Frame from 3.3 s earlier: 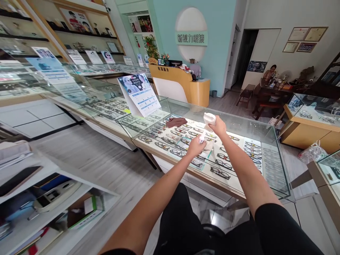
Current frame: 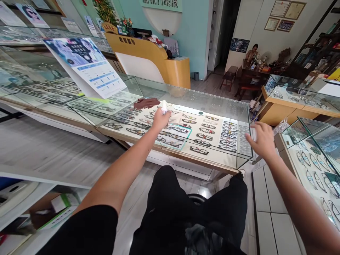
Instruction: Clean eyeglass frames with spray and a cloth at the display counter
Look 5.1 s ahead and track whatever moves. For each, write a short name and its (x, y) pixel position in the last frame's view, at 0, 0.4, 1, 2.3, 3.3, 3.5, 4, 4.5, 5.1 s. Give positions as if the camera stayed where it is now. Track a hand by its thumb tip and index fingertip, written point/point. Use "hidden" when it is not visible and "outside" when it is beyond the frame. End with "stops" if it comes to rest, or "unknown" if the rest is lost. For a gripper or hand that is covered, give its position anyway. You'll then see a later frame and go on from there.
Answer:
small white spray bottle: (164, 108) (146, 106) (171, 108) (173, 112) stops
white drawer with wooden front: (200, 162) (200, 162) (200, 162) (196, 161) (193, 176) stops
left hand: (169, 111)/(164, 111) (151, 110)/(144, 109) (174, 114)/(172, 109) (187, 155)/(185, 159) (202, 205)/(206, 205) (216, 176)/(218, 176) (224, 151)/(227, 145) (226, 152)/(226, 147) (225, 152)/(225, 149)
right hand: (248, 131)/(250, 126) (231, 125)/(233, 122) (232, 124)/(238, 120) (231, 124)/(238, 120) (231, 123)/(242, 120) (231, 125)/(242, 121) stops

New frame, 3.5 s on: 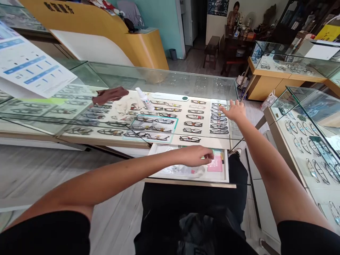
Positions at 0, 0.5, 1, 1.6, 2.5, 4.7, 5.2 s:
bunch of dark eyeglass frames: (219, 128) (219, 128) (220, 128) (220, 130) (212, 161) (201, 113) (201, 113)
left hand: (210, 162)/(212, 162) (217, 135)/(218, 128) (219, 135)/(218, 130) (217, 136)/(217, 132) (204, 164)/(204, 157) (171, 143)/(168, 148) (173, 147)/(170, 151)

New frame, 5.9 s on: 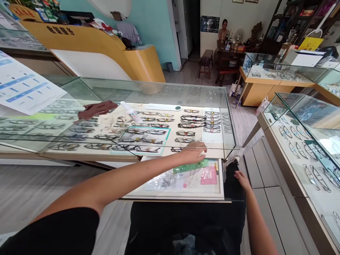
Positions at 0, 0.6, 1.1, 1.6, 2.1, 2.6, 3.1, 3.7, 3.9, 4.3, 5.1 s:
bunch of dark eyeglass frames: (212, 128) (212, 129) (213, 129) (208, 151) (196, 168) (195, 104) (195, 109) stops
left hand: (203, 155)/(203, 154) (209, 133)/(210, 132) (215, 132)/(213, 132) (207, 156)/(204, 156) (195, 170)/(191, 172) (195, 109)/(192, 110) (196, 114)/(194, 114) (198, 112)/(192, 113) (202, 109)/(201, 110) (221, 174)/(216, 175) (210, 124)/(211, 125)
right hand: (234, 172)/(232, 174) (241, 178)/(243, 179) (240, 176)/(241, 179) (238, 177)/(241, 180) (238, 179)/(241, 180) (236, 176)/(240, 177) (237, 175)/(240, 178) (236, 175)/(240, 178) (236, 176)/(240, 178) (237, 175)/(240, 179) (239, 175)/(240, 179)

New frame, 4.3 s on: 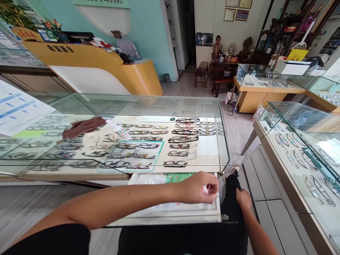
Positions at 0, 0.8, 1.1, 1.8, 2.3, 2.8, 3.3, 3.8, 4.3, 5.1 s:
bunch of thin-rimmed eyeglass frames: (207, 131) (208, 132) (209, 131) (199, 162) (198, 135) (191, 113) stops
left hand: (215, 194)/(209, 195) (206, 134)/(207, 135) (209, 134)/(208, 135) (197, 164)/(195, 168) (191, 144)/(188, 151) (188, 113)/(187, 116) (188, 114)/(188, 117) (204, 134)/(202, 137) (213, 171)/(208, 174) (205, 129)/(208, 128)

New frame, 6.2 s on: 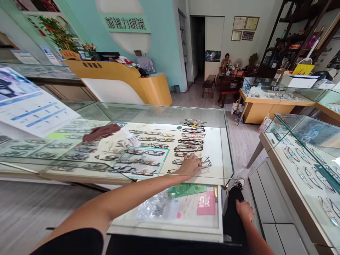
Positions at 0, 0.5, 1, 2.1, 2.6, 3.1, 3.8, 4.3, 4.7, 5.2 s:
bunch of eyeglass frames with yellow tags: (201, 163) (194, 216) (198, 113) (199, 116) stops
left hand: (200, 167)/(199, 167) (190, 220)/(186, 215) (196, 117)/(193, 118) (200, 119)/(197, 120) (190, 139)/(187, 142) (130, 192)/(123, 201) (126, 204)/(130, 208) unknown

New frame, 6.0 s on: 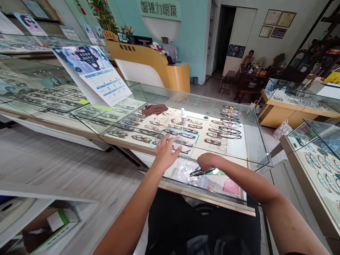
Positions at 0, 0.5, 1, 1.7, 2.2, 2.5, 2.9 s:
bunch of black eyeglass frames: (201, 171) (199, 126) (198, 127) (197, 126) (202, 127) stops
left hand: (179, 145)/(178, 140) (179, 145)/(178, 140) (179, 146)/(177, 141) (179, 146)/(177, 141) (179, 147)/(177, 141) (180, 148)/(177, 141) (188, 152)/(178, 140)
right hand: (204, 173)/(204, 169) (207, 128)/(206, 128) (203, 128)/(204, 130) (199, 125)/(201, 123) (186, 167)/(194, 170) (204, 155)/(208, 153) (212, 143)/(215, 140)

